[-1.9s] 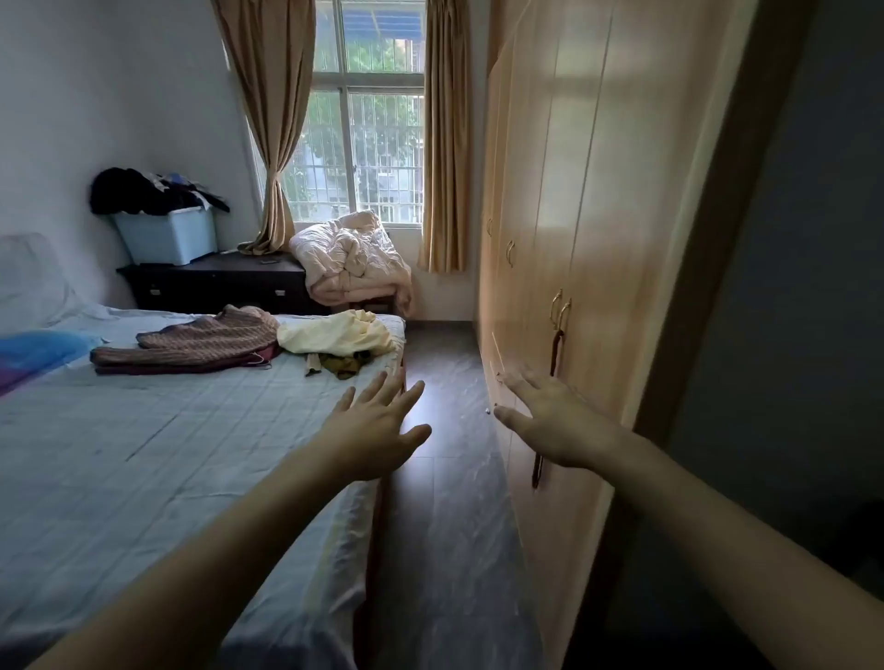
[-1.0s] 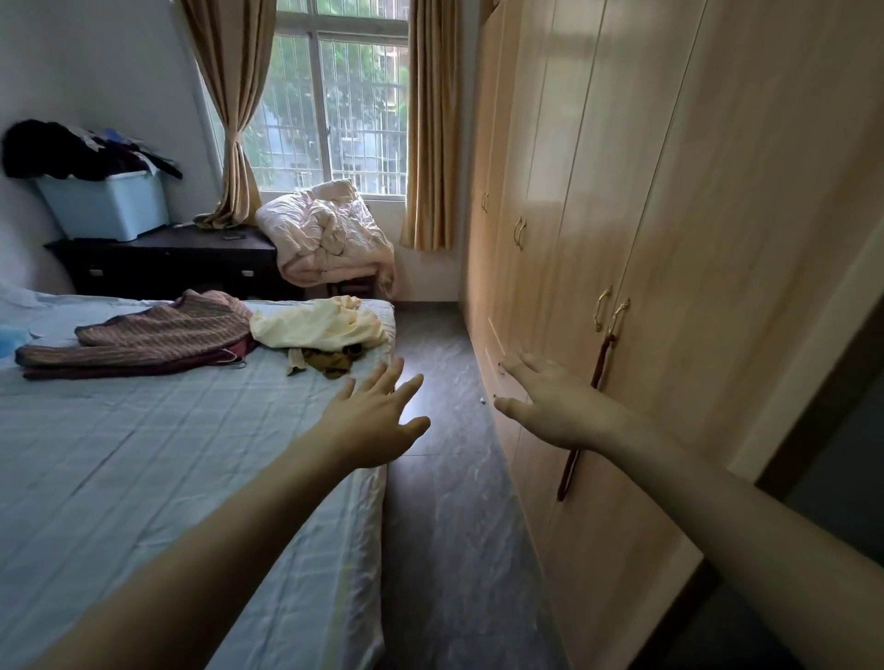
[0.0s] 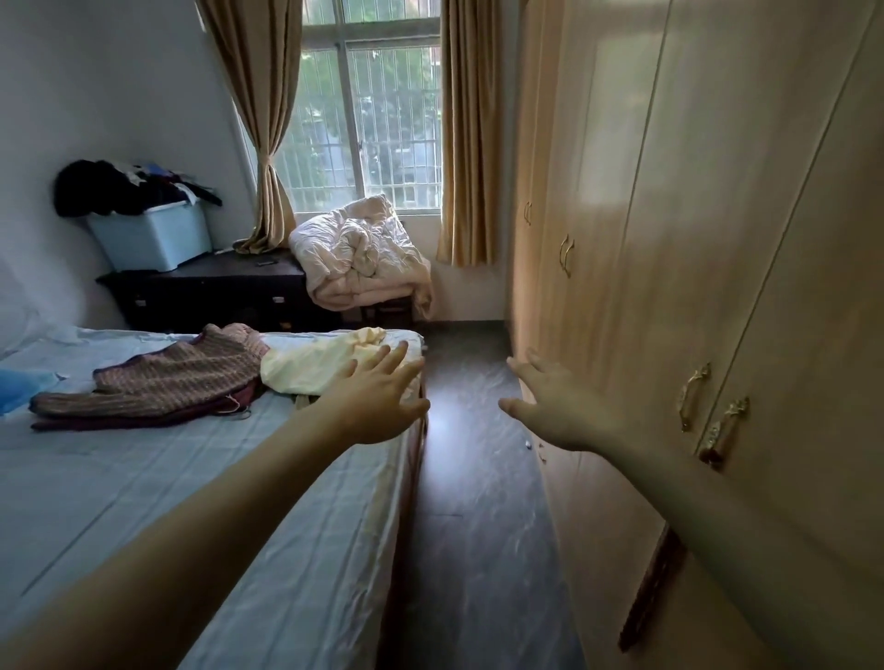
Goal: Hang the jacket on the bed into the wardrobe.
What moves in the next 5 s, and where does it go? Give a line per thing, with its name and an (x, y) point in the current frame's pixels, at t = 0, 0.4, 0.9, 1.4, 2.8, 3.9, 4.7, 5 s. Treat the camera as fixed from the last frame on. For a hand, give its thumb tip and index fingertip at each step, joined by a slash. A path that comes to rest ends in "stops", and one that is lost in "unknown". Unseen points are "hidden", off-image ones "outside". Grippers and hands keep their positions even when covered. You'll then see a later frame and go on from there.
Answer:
left hand: (429, 397)/(424, 349) (428, 328)/(425, 296) (432, 292)/(428, 270) (451, 272)/(447, 256) (447, 222)/(444, 214) (443, 201)/(439, 194) (384, 201)/(375, 196) (365, 207)/(355, 203)
right hand: (500, 396)/(509, 351) (470, 328)/(478, 298) (463, 280)/(470, 263) (480, 252)/(485, 240) (462, 217)/(466, 208) (451, 199)/(450, 191) (391, 197)/(386, 191) (371, 202)/(363, 197)

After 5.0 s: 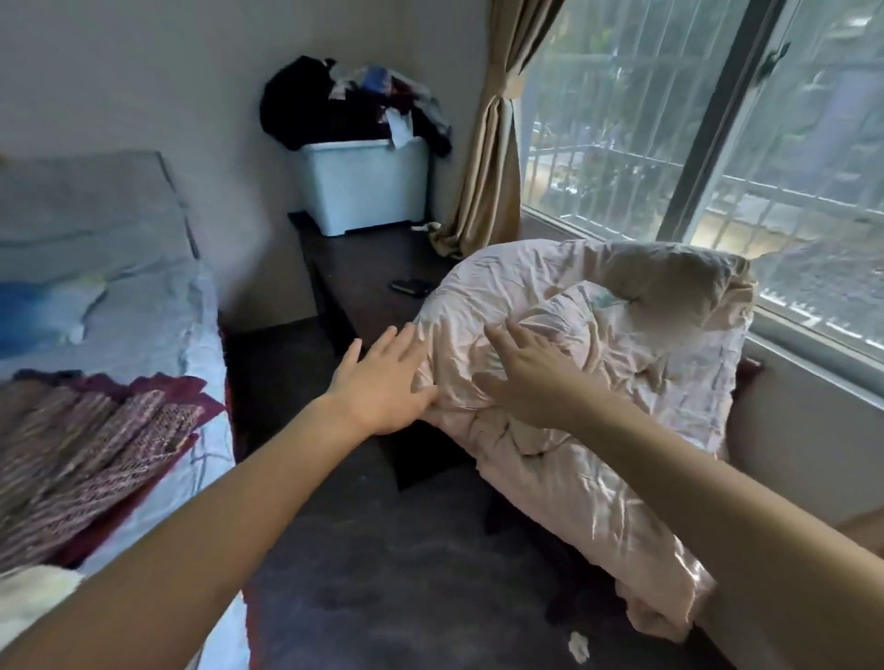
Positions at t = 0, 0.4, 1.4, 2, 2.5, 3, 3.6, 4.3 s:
left hand: (437, 380)/(427, 330) (359, 341)/(336, 308) outside outside outside outside outside outside
right hand: (476, 370)/(486, 319) (388, 322)/(384, 282) outside outside outside outside outside outside

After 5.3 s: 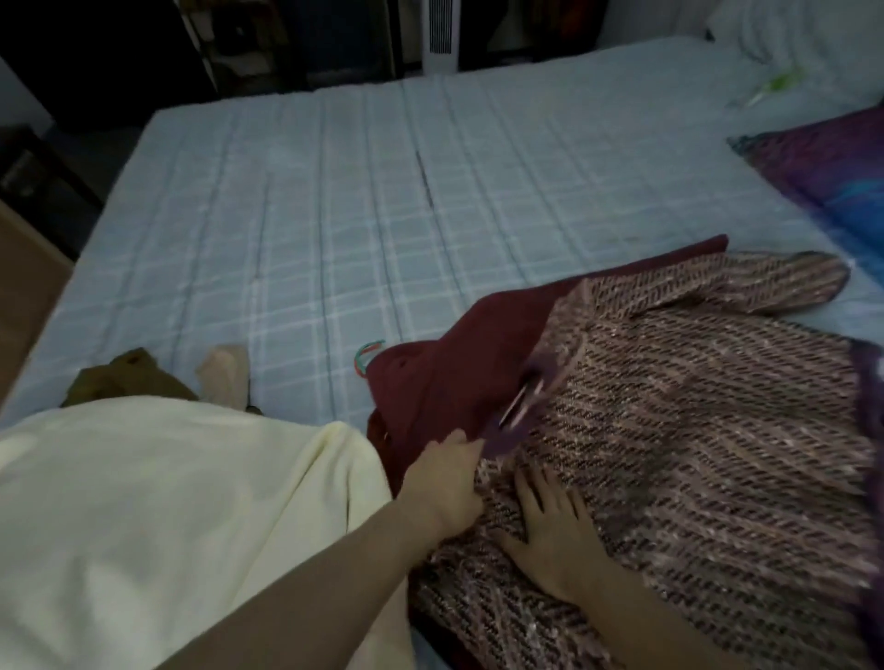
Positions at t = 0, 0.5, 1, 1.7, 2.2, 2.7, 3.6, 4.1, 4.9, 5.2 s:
purple-trimmed tweed jacket on pink hanger: (677, 449) (668, 401) outside hidden hidden hidden hidden hidden hidden hidden
left hand: (487, 489)/(495, 452) (879, 166)/outside unknown
right hand: (486, 533)/(517, 460) outside unknown

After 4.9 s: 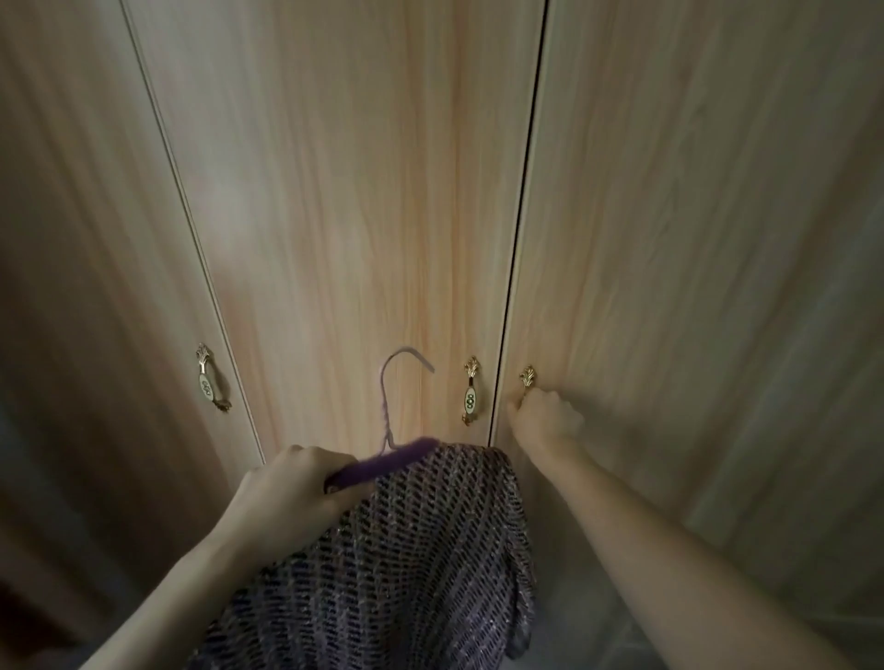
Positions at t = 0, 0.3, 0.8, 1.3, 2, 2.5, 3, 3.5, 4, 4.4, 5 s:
purple-trimmed tweed jacket on pink hanger: (394, 573) (409, 664) outside outside outside outside outside (567, 572) (518, 646) outside outside
wooden wardrobe door, right-hinged: (663, 318) (668, 350) (749, 381) (867, 379) (859, 398) stops
wooden wardrobe door, left-hinged: (359, 276) (359, 276) (359, 276) (359, 276) (359, 276) (359, 276) (359, 276) (358, 285) (359, 312) (263, 364) outside
left hand: (372, 482)/(363, 493) (395, 550)/(379, 563) outside outside outside outside (502, 533)/(519, 536) (475, 384)/(465, 386) (455, 446)/(457, 446) (315, 579)/(320, 593) outside
right hand: (516, 390)/(529, 411) (555, 467)/(568, 479) (773, 647)/outside outside outside outside (602, 563)/(600, 582) (582, 445)/(583, 466) (535, 491)/(541, 516) outside outside

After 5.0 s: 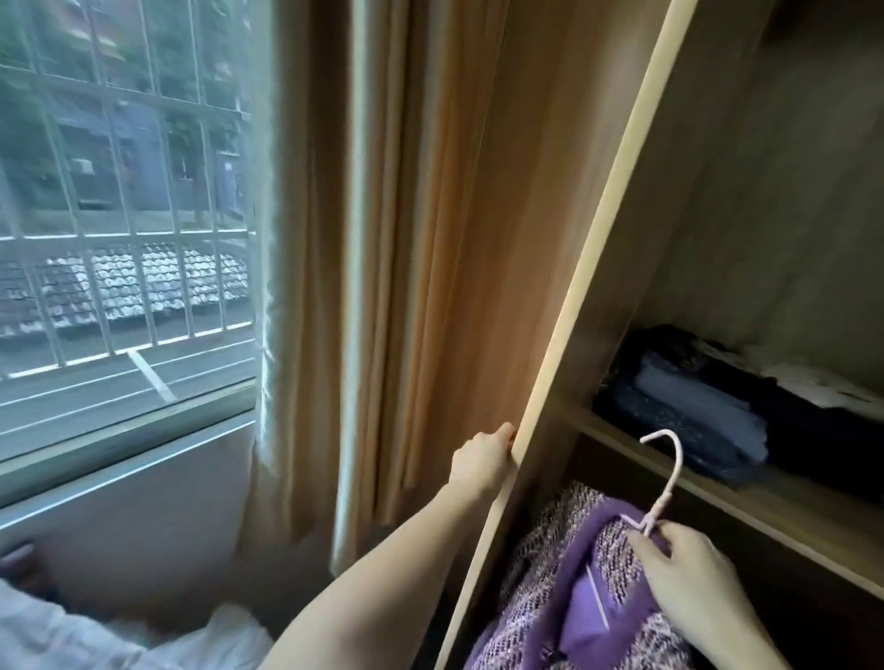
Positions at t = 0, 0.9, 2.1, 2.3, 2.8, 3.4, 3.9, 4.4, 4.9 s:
purple-trimmed tweed jacket on pink hanger: (580, 615) (689, 625) outside outside outside outside outside outside outside
wooden wardrobe door, left-hinged: (573, 311) (853, 110) (853, 110) (853, 110) hidden hidden hidden hidden hidden
left hand: (502, 454)/(510, 450) (607, 492)/(611, 447) outside outside outside outside outside outside outside
right hand: (629, 534)/(634, 558) (766, 532)/(779, 565) outside outside outside outside outside outside outside

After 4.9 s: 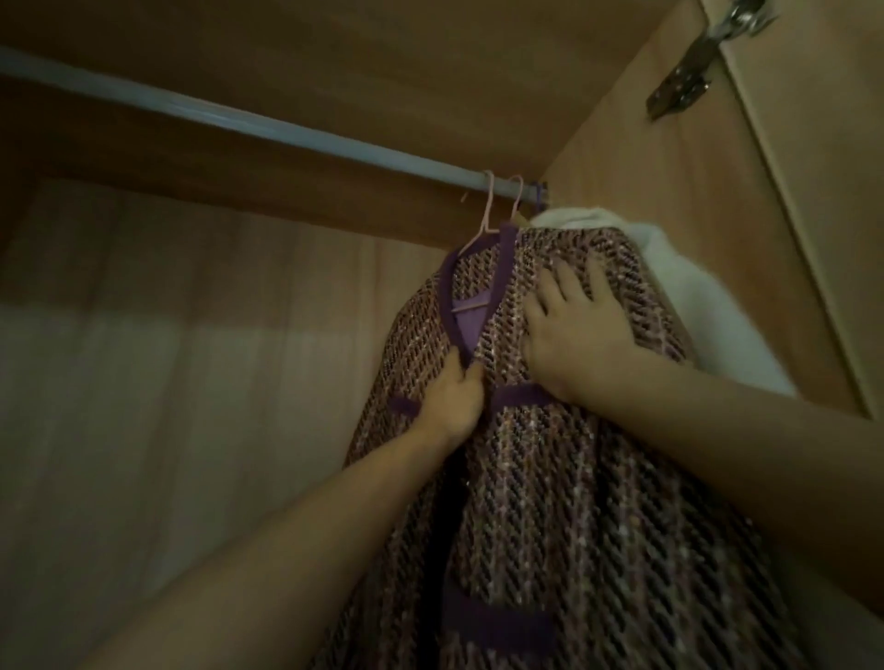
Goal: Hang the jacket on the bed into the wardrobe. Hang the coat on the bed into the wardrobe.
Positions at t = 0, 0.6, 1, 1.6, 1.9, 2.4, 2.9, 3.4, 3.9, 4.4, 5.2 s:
purple-trimmed tweed jacket on pink hanger: (532, 470) (412, 595) (412, 595) (412, 595) hidden hidden hidden hidden hidden hidden hidden
left hand: (477, 363)/(465, 340) outside/(489, 659) unknown
right hand: (522, 331)/(534, 281) outside/(546, 650) unknown

